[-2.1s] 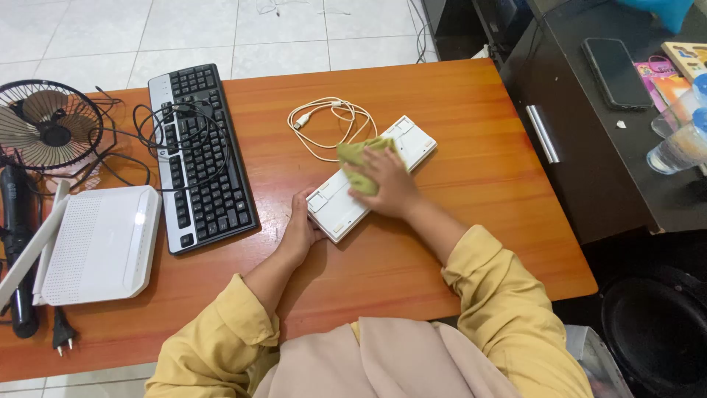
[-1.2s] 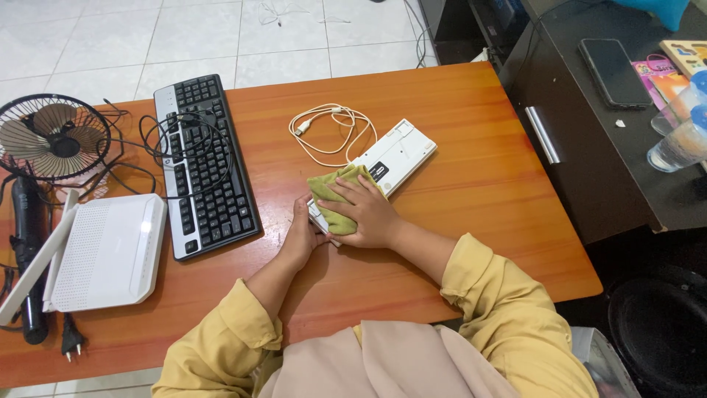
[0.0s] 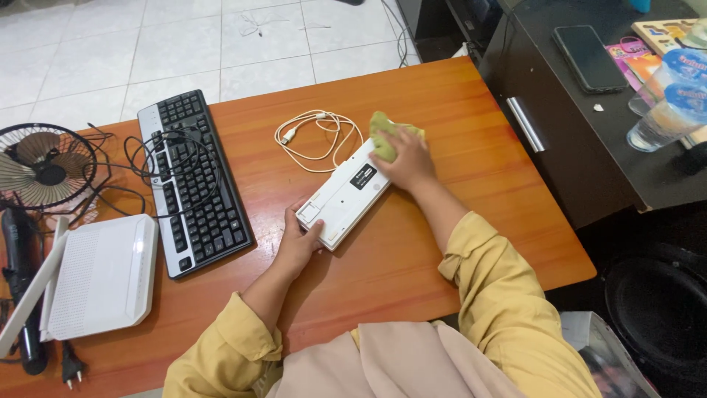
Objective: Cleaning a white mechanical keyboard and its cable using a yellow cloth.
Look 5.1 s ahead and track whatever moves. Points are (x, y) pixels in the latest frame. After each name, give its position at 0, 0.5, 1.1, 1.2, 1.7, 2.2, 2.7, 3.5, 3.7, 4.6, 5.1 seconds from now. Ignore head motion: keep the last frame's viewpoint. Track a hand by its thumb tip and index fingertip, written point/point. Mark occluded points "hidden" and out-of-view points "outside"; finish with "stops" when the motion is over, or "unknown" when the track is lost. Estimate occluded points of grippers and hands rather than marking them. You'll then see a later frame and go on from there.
white mechanical keyboard: (360, 185) (359, 184) (359, 184) (360, 185) (359, 184) (359, 185) (360, 186) (359, 185) (359, 186) (376, 184) (368, 179)
yellow-green cloth: (390, 135) (403, 127) (403, 128) (404, 128) (404, 129) (404, 129) (397, 138) (352, 165) (387, 132) (340, 204) (347, 198)
left hand: (320, 221)/(306, 200) (325, 224)/(307, 201) (321, 222)/(308, 200) (321, 221)/(308, 200) (321, 222)/(308, 201) (322, 222)/(309, 201) (325, 225)/(309, 202) (331, 228)/(308, 202) (330, 230)/(306, 203) (343, 250)/(329, 216) (341, 256)/(336, 221)
right hand: (368, 156)/(379, 130) (389, 150)/(396, 124) (389, 149)/(397, 124) (389, 150)/(397, 124) (390, 150)/(398, 125) (390, 150)/(397, 125) (377, 159)/(384, 133) (342, 193)/(339, 157) (375, 154)/(382, 129) (334, 243)/(328, 204) (346, 235)/(340, 199)

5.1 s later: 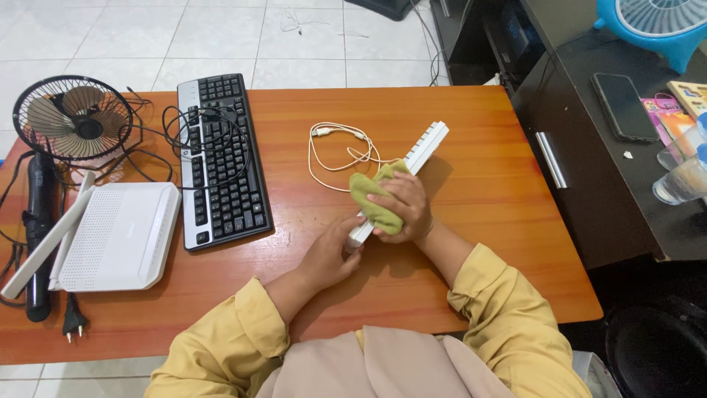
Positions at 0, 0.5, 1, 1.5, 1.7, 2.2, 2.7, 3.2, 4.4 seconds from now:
white mechanical keyboard: (398, 182) (395, 184) (395, 178) (396, 180) (396, 180) (399, 191) (391, 197) stops
yellow-green cloth: (377, 197) (354, 223) (363, 202) (350, 224) (364, 208) (461, 133) (403, 173) (448, 139) (426, 146)
left hand: (359, 253)/(361, 217) (368, 239)/(369, 221) (366, 243)/(365, 225) (368, 241)/(370, 219) (361, 242)/(361, 220) (359, 247)/(366, 212) (359, 253)/(370, 219) (361, 256)/(375, 233) (360, 253)/(372, 226)
right hand: (370, 232)/(369, 196) (351, 267)/(344, 233) (358, 240)/(355, 204) (351, 257)/(338, 238) (361, 238)/(353, 216) (471, 153)/(479, 125) (402, 200)/(399, 169) (449, 147)/(452, 135) (422, 163)/(420, 134)

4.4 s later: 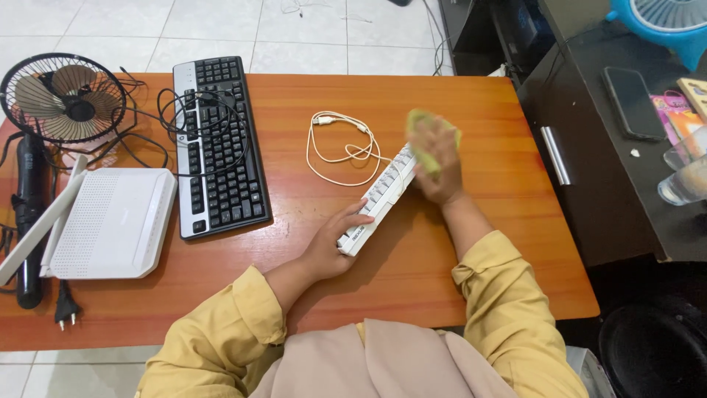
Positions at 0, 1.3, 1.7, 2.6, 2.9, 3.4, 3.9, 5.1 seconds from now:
yellow-green cloth: (429, 139) (420, 148) (427, 149) (439, 150) (429, 157) (427, 152) (457, 144) (375, 201)
left hand: (358, 248)/(371, 221) (357, 248)/(369, 224) (355, 251)/(370, 228) (359, 253)/(372, 229) (357, 251)/(372, 227) (354, 247)/(369, 225) (360, 251)/(374, 225) (367, 239)/(344, 196)
right hand: (424, 157)/(423, 127) (406, 174)/(399, 148) (418, 167)/(411, 148) (440, 154)/(434, 140) (419, 172)/(415, 163) (415, 175)/(412, 164) (463, 130)/(460, 123) (366, 238)/(364, 203)

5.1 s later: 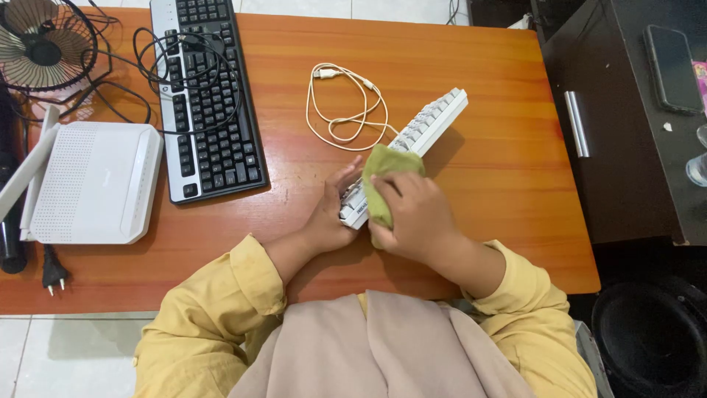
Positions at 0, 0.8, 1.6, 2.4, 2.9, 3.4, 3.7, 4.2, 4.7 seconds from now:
white mechanical keyboard: (403, 156) (404, 153) (407, 152) (409, 154) (409, 154) (404, 150) (403, 149) (377, 149) (373, 152)
yellow-green cloth: (387, 177) (394, 184) (384, 203) (394, 172) (396, 172) (391, 174) (381, 183) (480, 100) (458, 106)
left hand: (373, 216)/(351, 170) (370, 209)/(351, 164) (372, 213)/(353, 173) (371, 213)/(357, 187) (372, 214)/(357, 188) (362, 207)/(353, 181) (372, 213)/(365, 170) (342, 185)/(333, 144) (323, 159)/(327, 140)
right hand: (374, 217)/(375, 179) (390, 184)/(392, 160) (383, 211)/(377, 181) (387, 216)/(372, 195) (384, 215)/(370, 197) (397, 185)/(390, 146) (361, 226)/(345, 187) (536, 67)/(513, 49) (462, 107)/(460, 79)

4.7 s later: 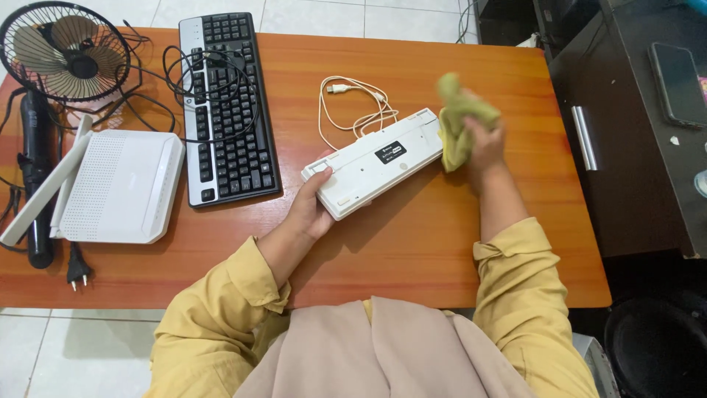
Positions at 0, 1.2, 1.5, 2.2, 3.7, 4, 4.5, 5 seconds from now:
white mechanical keyboard: (378, 163) (393, 164) (404, 165) (404, 190) (407, 202) (405, 225) stops
yellow-green cloth: (461, 119) (458, 125) (452, 128) (452, 114) (517, 127) (514, 127) (510, 127) (515, 126)
white USB cable: (356, 108) (356, 108) (356, 108) (356, 108) (356, 108) (356, 108) (391, 153) (416, 132)
left hand: (329, 169)/(333, 151) (360, 204)/(353, 167) (380, 235)/(383, 212) (407, 268)/(414, 258) (349, 267)/(352, 258) (361, 189)/(366, 183) (360, 131)/(355, 121) (369, 71)/(365, 62)
right hand: (464, 120)/(463, 93) (461, 112)/(454, 115) (461, 112)/(452, 107) (464, 110)/(453, 111) (555, 123)/(536, 106) (554, 123)/(534, 109) (544, 120)/(527, 111) (560, 116)/(535, 105)

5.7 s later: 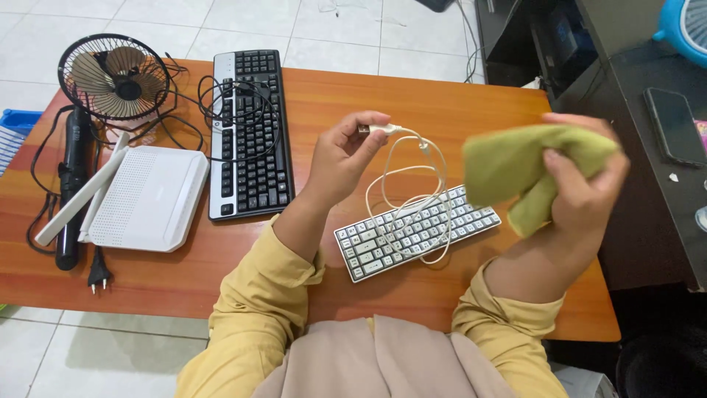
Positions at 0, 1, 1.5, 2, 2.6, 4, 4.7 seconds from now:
yellow-green cloth: (532, 168) (472, 243) (540, 161) (488, 198) (464, 203) (423, 181) (415, 169)
white USB cable: (409, 186) (421, 210) (402, 192) (443, 182) (390, 173) (354, 209) (360, 165)
left hand: (380, 135)/(385, 120) (414, 198)/(421, 184) (348, 138)/(348, 143) (412, 187)/(416, 138) (418, 213)/(438, 197) (376, 164)/(381, 171) (362, 137)/(363, 98)
right hand: (561, 152)/(572, 131) (448, 201)/(438, 201) (611, 121)/(579, 133) (570, 136)/(526, 144) (502, 116)/(476, 129) (465, 129)/(423, 128) (454, 131)/(425, 128)

